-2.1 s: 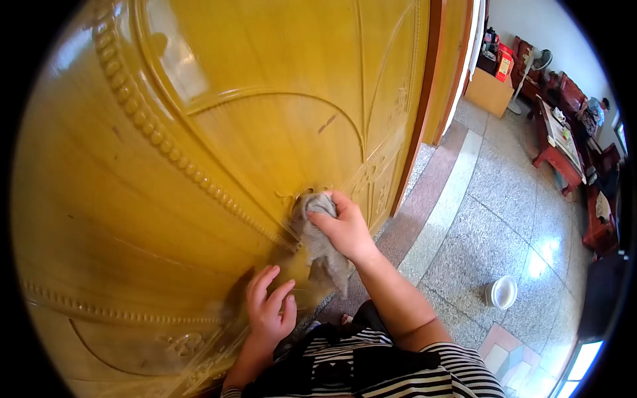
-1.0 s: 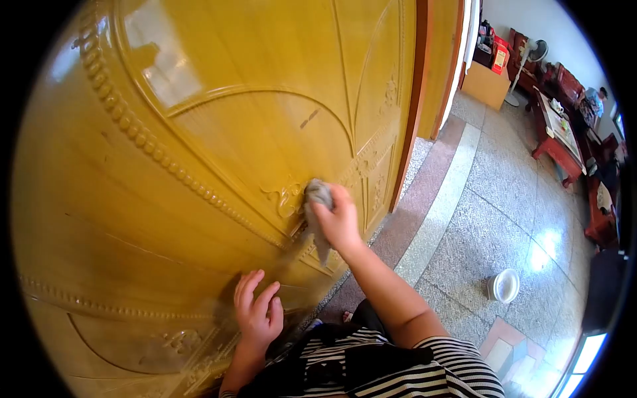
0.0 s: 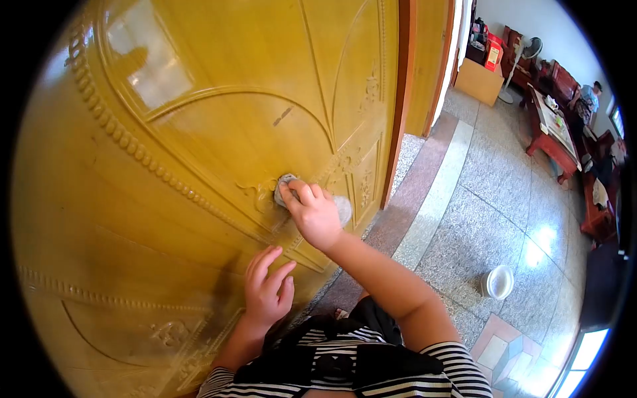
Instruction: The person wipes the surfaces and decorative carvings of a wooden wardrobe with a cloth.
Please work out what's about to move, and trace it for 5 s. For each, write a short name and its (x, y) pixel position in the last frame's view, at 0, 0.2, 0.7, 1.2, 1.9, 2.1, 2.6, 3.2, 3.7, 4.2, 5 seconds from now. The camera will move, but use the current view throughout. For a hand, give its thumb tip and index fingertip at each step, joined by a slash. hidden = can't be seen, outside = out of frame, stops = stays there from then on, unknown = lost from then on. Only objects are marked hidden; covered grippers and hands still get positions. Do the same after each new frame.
gray cleaning cloth: (290, 193) (288, 196) (299, 220) (287, 193) (298, 186) (243, 174) (244, 178) (284, 173) (298, 143) (300, 134) (289, 126)
left hand: (287, 277)/(290, 264) (286, 262)/(289, 247) (246, 221)/(248, 196) (251, 219)/(245, 188) (251, 217)/(244, 190) (244, 219)/(233, 202) (232, 224)/(230, 214) (236, 229)/(233, 218) (244, 226)/(243, 208) (276, 183)/(269, 159) (276, 179)/(266, 163)
right hand: (296, 206)/(284, 187) (294, 209)/(283, 188) (300, 214)/(293, 196) (281, 185)/(282, 167) (293, 177)/(293, 159) (254, 178)/(251, 158) (248, 187)/(243, 167) (281, 171)/(282, 150) (295, 153)/(293, 124) (299, 147)/(293, 117) (297, 136)/(286, 110)

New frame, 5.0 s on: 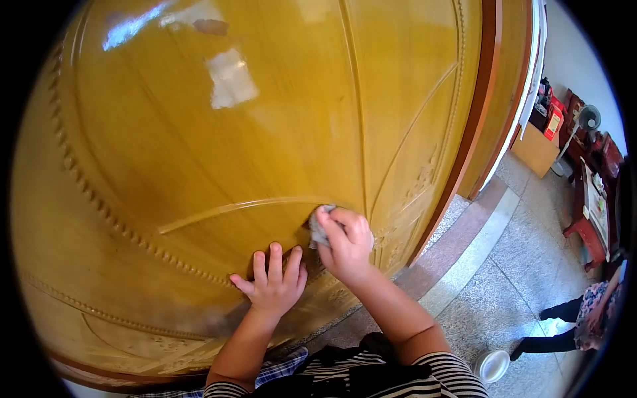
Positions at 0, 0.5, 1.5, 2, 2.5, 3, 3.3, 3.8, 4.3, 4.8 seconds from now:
gray cleaning cloth: (321, 227) (327, 230) (321, 230) (366, 259) (417, 310) (427, 315) (424, 311) (419, 326) (422, 337) (451, 326)
left hand: (299, 265)/(292, 250) (299, 266)/(296, 250) (300, 267)/(296, 250) (300, 268)/(299, 250) (385, 310)/(388, 299) (412, 303)/(411, 303) (406, 296)/(407, 295) (389, 281)/(392, 285) (397, 307)/(398, 295) (396, 325)/(401, 314)
right hand: (329, 235)/(321, 213) (332, 238)/(324, 216) (318, 239)/(319, 225) (368, 251)/(372, 239) (443, 277)/(421, 264) (458, 292)/(437, 285) (456, 302)/(437, 296) (460, 318)/(440, 319) (447, 334)/(439, 326) (449, 330)/(438, 322)

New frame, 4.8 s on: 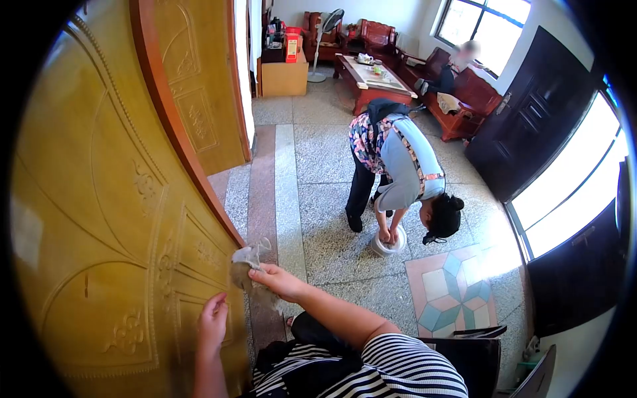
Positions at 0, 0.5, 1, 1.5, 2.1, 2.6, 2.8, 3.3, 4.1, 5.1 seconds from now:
gray cleaning cloth: (251, 269) (248, 309) (243, 295) (240, 301) (244, 310) (238, 295) (240, 305) (237, 316) (247, 294) (191, 326)
left hand: (225, 306)/(221, 295) (235, 308)/(235, 297) (233, 309)/(226, 299) (231, 314)/(223, 301) (238, 315)/(226, 295) (230, 316)/(226, 306) (228, 315)/(225, 303) (223, 309)/(222, 296) (217, 308)/(216, 299) (169, 336)/(173, 319)
right hand: (249, 273)/(240, 275) (242, 290)/(231, 293) (248, 278)/(238, 279) (244, 283)/(234, 285) (237, 290)/(229, 296) (239, 275)/(238, 279) (240, 275)/(243, 275) (226, 292)/(216, 290) (245, 280)/(246, 276) (181, 312)/(175, 319)

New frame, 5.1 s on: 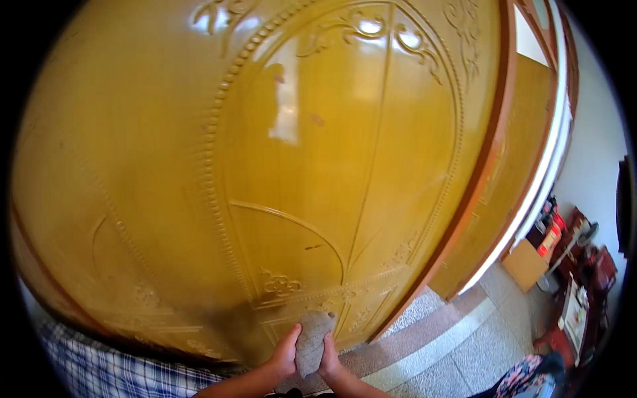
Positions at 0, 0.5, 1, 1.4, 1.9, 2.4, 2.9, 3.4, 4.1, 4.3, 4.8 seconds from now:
gray cleaning cloth: (313, 341) (342, 304) outside (187, 156) outside (152, 56) (179, 249) (140, 66) (193, 215) (191, 217) (181, 208)
left hand: (295, 325)/(311, 324) (301, 327)/(283, 306) (262, 343)/(261, 326) (231, 333)/(234, 323) (207, 337)/(208, 328) (215, 332)/(220, 326) (212, 341)/(216, 334) (207, 346)/(209, 339) (218, 348)/(220, 339) (213, 339)/(212, 325) (200, 283)/(173, 234)
right hand: (323, 331)/(311, 324) (348, 291)/(349, 274) outside (195, 172)/(176, 156) outside (166, 70)/(146, 63) (183, 262)/(167, 254) (152, 91)/(137, 75) (198, 238)/(187, 215) (195, 237)/(185, 215) (190, 230)/(184, 209)

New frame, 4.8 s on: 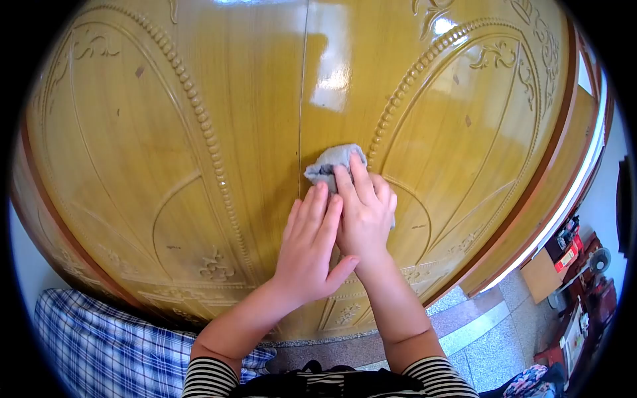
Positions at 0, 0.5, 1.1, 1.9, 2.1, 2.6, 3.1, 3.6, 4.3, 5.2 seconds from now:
gray cleaning cloth: (339, 171) (342, 188) (348, 163) (337, 178) (335, 187) (340, 171) (340, 187) (343, 191) (320, 126) (326, 143)
left hand: (355, 255)/(334, 200) (373, 259)/(347, 194) (377, 253)/(349, 176) (366, 264)/(336, 189) (362, 267)/(334, 195) (364, 261)/(338, 188) (361, 269)/(336, 196) (352, 273)/(336, 208) (317, 307)/(321, 279) (311, 319)/(318, 300)
right hand: (336, 197)/(338, 173) (337, 208)/(342, 183) (338, 195)/(346, 168) (331, 206)/(336, 183) (330, 212)/(334, 190) (333, 201)/(336, 179) (335, 213)/(336, 188) (340, 213)/(340, 193) (329, 155)/(318, 131) (327, 164)/(320, 140)

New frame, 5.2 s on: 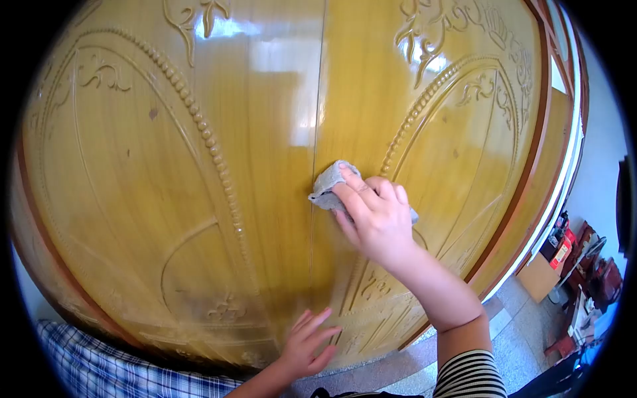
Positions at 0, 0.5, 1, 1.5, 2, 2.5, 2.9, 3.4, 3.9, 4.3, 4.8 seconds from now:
gray cleaning cloth: (340, 187) (380, 166) (383, 177) (400, 123) (372, 235) (417, 349) (456, 356) (461, 346) (496, 248) (478, 222) (476, 226)
left hand: (332, 349)/(337, 330) (327, 344)/(333, 330) (331, 341)/(338, 330) (331, 346)/(339, 336) (365, 346)/(374, 340) (371, 358)/(380, 350) (400, 356)/(407, 349) (437, 347)/(443, 340) (388, 304)/(392, 296) (369, 281)/(373, 267) (374, 279)/(377, 263)
right hand: (341, 206)/(336, 185) (381, 189)/(385, 157) (387, 196)/(387, 178) (406, 140)/(411, 124) (364, 251)/(356, 236) (426, 340)/(421, 334) (472, 352)/(462, 337) (470, 335)/(464, 329) (507, 239)/(509, 234) (465, 231)/(476, 220) (467, 233)/(477, 221)

